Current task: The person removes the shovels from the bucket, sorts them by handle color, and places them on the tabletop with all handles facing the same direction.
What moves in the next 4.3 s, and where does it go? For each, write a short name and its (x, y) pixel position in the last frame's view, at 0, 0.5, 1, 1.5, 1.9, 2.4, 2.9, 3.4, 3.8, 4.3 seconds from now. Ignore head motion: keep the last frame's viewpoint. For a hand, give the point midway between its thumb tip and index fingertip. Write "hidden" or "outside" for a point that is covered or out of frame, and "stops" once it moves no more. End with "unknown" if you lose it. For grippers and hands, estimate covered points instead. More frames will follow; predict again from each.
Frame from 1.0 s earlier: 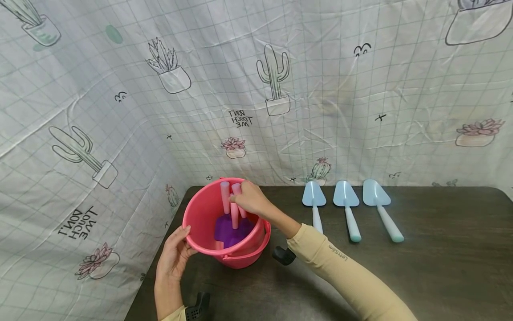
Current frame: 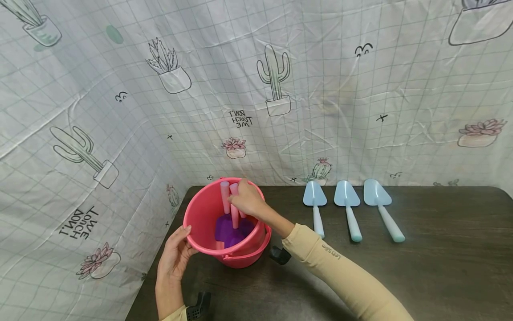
purple shovel with pink handle: (242, 217) (241, 218) (240, 220) (239, 222) (239, 223) (238, 224) (237, 225) stops
right hand: (244, 191) (243, 189) (240, 198) (239, 200) (240, 201) (238, 209) (238, 210) (237, 213) stops

